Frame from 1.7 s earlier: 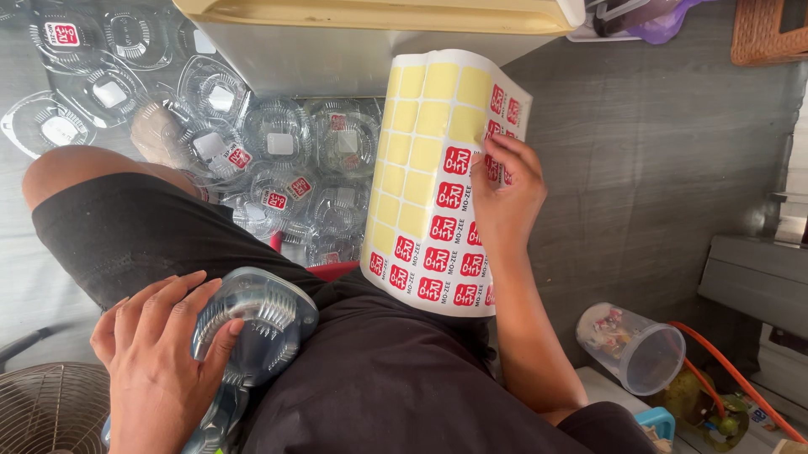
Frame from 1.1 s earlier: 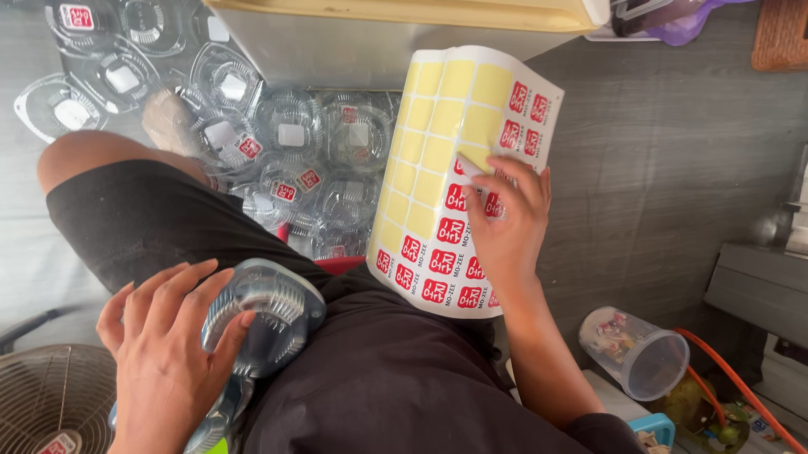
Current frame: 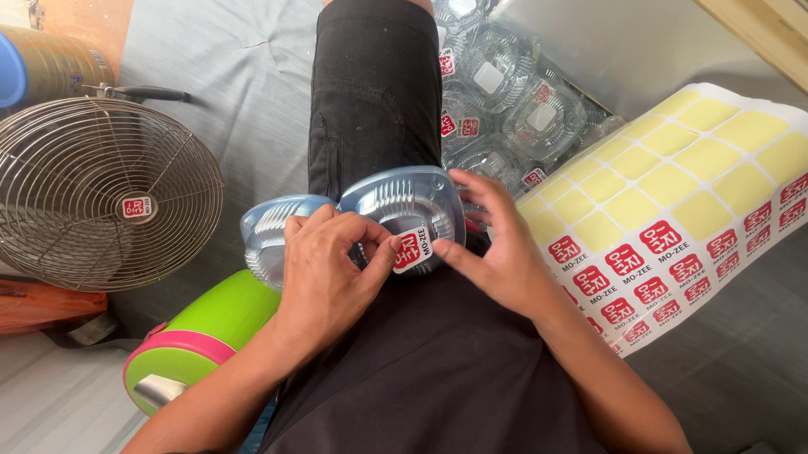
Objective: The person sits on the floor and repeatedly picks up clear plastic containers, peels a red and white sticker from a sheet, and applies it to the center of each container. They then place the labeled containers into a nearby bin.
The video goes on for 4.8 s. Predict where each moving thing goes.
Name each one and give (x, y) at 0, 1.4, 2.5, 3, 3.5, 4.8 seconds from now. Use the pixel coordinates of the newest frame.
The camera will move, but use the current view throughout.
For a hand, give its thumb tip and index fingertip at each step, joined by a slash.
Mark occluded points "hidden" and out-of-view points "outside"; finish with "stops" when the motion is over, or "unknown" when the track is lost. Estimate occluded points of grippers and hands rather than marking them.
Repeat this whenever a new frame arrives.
stack of clear plastic clamshell containers: (353, 227) (314, 254) (297, 253) (307, 229) stops
clear plastic clamshell container: (360, 224) (334, 243) (145, 130) (474, 145) (555, 89) (565, 105)
red and white sticker: (410, 248) (387, 257) (28, 103) (451, 75) outside outside
left hand: (396, 243)/(382, 250) (391, 258)/(377, 206) outside (391, 27)/(410, 28) (523, 255)/(542, 111) (492, 251)/(545, 120)
right hand: (435, 242)/(457, 168) (403, 271)/(395, 211) (412, 268)/(416, 179) (542, 262)/(514, 224) (531, 198)/(554, 168) (554, 221)/(520, 210)

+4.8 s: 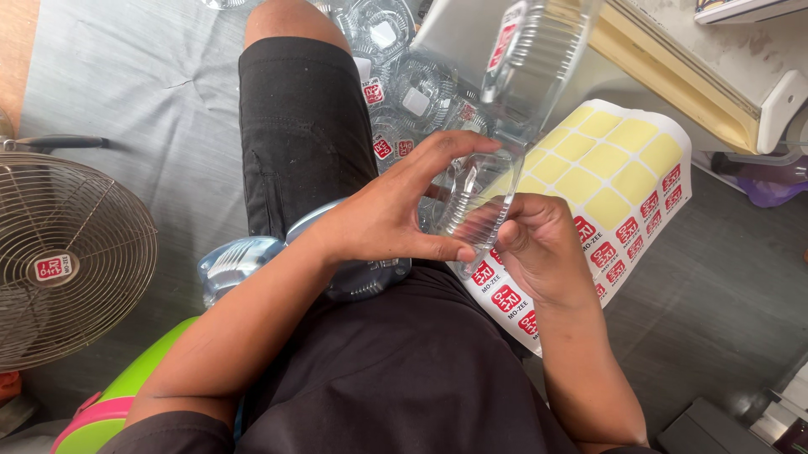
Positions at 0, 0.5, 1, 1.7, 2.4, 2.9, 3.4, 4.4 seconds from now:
yellow sheet of red and white stickers: (600, 195) (600, 195) (600, 195) (600, 195) (600, 195) (586, 216) (598, 214) (615, 221)
clear plastic clamshell container: (505, 132) (507, 136) (527, 137) (460, 177) hidden hidden hidden hidden
clear plastic clamshell container: hidden hidden hidden (616, 173) (464, 147) (417, 131) (422, 139) (479, 171)
red and white sticker: (505, 38) (504, 38) (533, 46) hidden hidden hidden hidden hidden
red and white sticker: hidden hidden hidden hidden (588, 234) (585, 233) (595, 233) (620, 258)
left hand: (465, 261)/(491, 145) (468, 265)/(491, 147) (473, 254)/(498, 153) (401, 243)/(477, 172) (397, 120)/(402, 124) (365, 110)/(376, 126) (375, 130)/(381, 138) (445, 169)/(451, 178)
right hand: (512, 228)/(481, 222) (514, 222)/(482, 216) (509, 229)/(503, 221) (715, 222)/(712, 239) (503, 219)/(497, 194) (565, 246)/(629, 233) (594, 247)/(627, 230) (634, 272)/(641, 259)

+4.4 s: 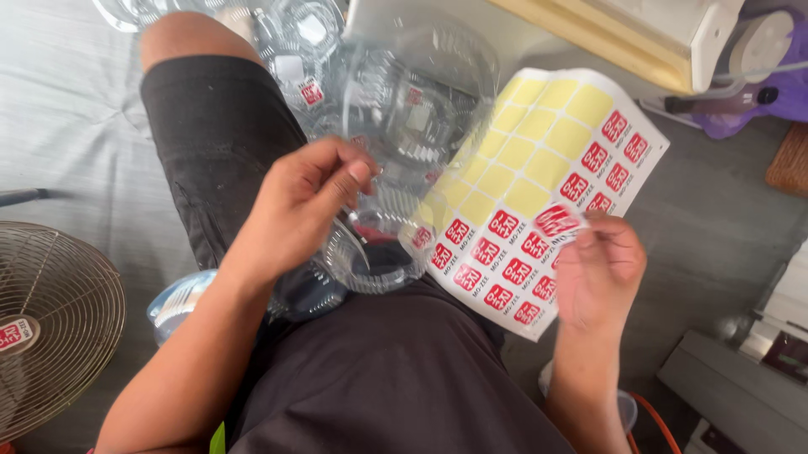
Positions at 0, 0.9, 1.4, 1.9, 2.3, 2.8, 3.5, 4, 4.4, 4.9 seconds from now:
yellow sheet of red and white stickers: (540, 195) (540, 195) (540, 195) (540, 195) (540, 195) (540, 195) (540, 195) (540, 195) (540, 195) (556, 152)
clear plastic clamshell container: (401, 164) (428, 171) (432, 184) (432, 183) (437, 190) (446, 193) (471, 181) (458, 147) hidden hidden
red and white sticker: (558, 223) (483, 188) (483, 172) (484, 166) (492, 160) (496, 165) (516, 191) (469, 143) hidden hidden
red and white sticker: hidden hidden hidden hidden hidden hidden hidden hidden (512, 224) (544, 222)
left hand: (365, 169)/(375, 176) (396, 189)/(392, 182) (399, 195)/(395, 189) (404, 196)/(402, 188) (407, 203)/(408, 195) (412, 229)/(414, 219) (409, 221)/(410, 212) (391, 171)/(394, 160) (373, 140)/(348, 75) (279, 208)/(252, 167)
right hand: (573, 234)/(578, 221) (494, 172)/(507, 160) (499, 167)/(505, 161) (493, 150)/(502, 142) (488, 149)/(512, 129) (488, 168)/(504, 74) (491, 226)/(548, 56) (605, 100)/(633, 37) (534, 210)/(616, 183) (531, 229)/(577, 208)

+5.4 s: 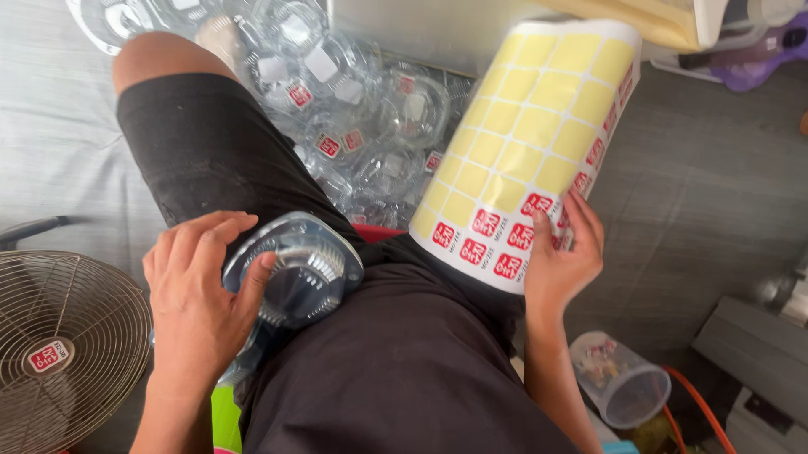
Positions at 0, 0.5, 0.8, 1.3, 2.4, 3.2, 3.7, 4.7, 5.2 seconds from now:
yellow sheet of red and white stickers: (528, 154) (529, 159) (529, 158) (523, 177) (546, 137) stops
stack of clear plastic clamshell containers: (275, 290) (270, 287) (268, 288) (267, 290) (293, 277) (296, 275) (297, 281) (297, 194) (298, 199)
clear plastic clamshell container: hidden hidden hidden hidden (302, 268) (307, 265) (308, 271) (303, 182) (315, 191)
red and white sticker: (539, 207) (533, 209) (529, 208) (519, 236) (320, 299) (324, 282) (326, 288) (237, 168) (207, 173)
left hand: (271, 257)/(246, 222) (284, 253)/(259, 220) (283, 253)/(262, 220) (292, 250)/(272, 218) (305, 292)/(296, 295) (328, 304)/(255, 227) (327, 288)/(295, 248) (232, 204)/(105, 169) (185, 165)/(134, 123)
right hand: (541, 212)/(566, 192) (545, 208)/(563, 199) (542, 205)/(555, 197) (522, 257)/(534, 253) (348, 268)/(334, 201) (344, 304)/(321, 193) (351, 301)/(317, 210) (225, 179)/(211, 88) (198, 174)/(173, 103)

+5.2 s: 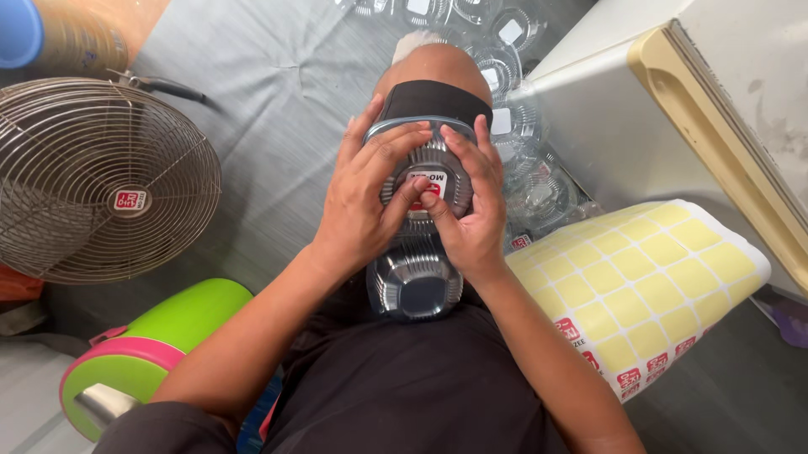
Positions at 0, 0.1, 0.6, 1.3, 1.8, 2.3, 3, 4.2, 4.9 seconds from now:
yellow sheet of red and white stickers: (638, 288) (638, 288) (638, 288) (638, 288) (638, 288) (594, 319) (654, 317) (670, 318) (674, 296)
stack of clear plastic clamshell containers: (417, 224) (417, 220) (423, 221) (417, 264) (434, 242) (435, 248) (448, 256) (443, 250) (446, 228)
clear plastic clamshell container: (417, 219) (417, 218) (421, 214) (552, 169) (587, 185) stops
red and white sticker: (425, 192) (427, 192) (434, 250) (582, 196) hidden hidden hidden hidden hidden
red and white sticker: hidden hidden hidden hidden hidden hidden hidden (645, 372) (547, 386)
left hand: (424, 181)/(424, 139) (423, 180)/(424, 142) (422, 225)/(410, 167) (476, 167)/(479, 120) (454, 206)/(451, 147) (462, 218)/(454, 157) (488, 228)/(462, 160) (479, 220)/(457, 158) (555, 410)/(575, 362)
right hand: (420, 189)/(448, 137) (422, 193)/(450, 143) (562, 231)/(528, 134) (414, 254)/(408, 223) (529, 323)/(541, 324) (707, 323)/(725, 312) (612, 361)/(694, 379) (627, 371)/(635, 377) (560, 394)/(578, 389)

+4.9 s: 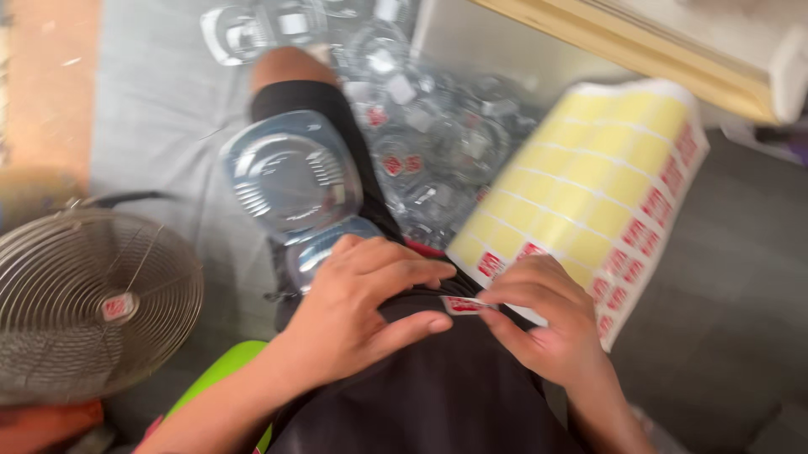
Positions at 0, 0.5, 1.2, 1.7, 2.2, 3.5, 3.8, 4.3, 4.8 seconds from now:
stack of clear plastic clamshell containers: (307, 202) (307, 202) (301, 185) (307, 187) (309, 187) (305, 188) (305, 188) (298, 189) (304, 192)
red and white sticker: (465, 305) (303, 194) (284, 147) (293, 151) (302, 152) (303, 161) (306, 161) (298, 155) (303, 161)
left hand: (441, 323)/(441, 268) (281, 191)/(277, 195) (270, 151)/(249, 160) (314, 173)/(246, 106) (303, 150)/(271, 97) (300, 145)/(279, 110) (302, 149)/(285, 116) (288, 148)/(212, 103) (290, 154)/(218, 110)
right hand: (484, 308)/(490, 295) (334, 181)/(315, 112) (318, 177)/(295, 151) (331, 170)/(321, 129) (309, 139)/(299, 96) (309, 146)/(304, 102) (310, 146)/(305, 102) (301, 140)/(296, 94) (309, 147)/(305, 98)

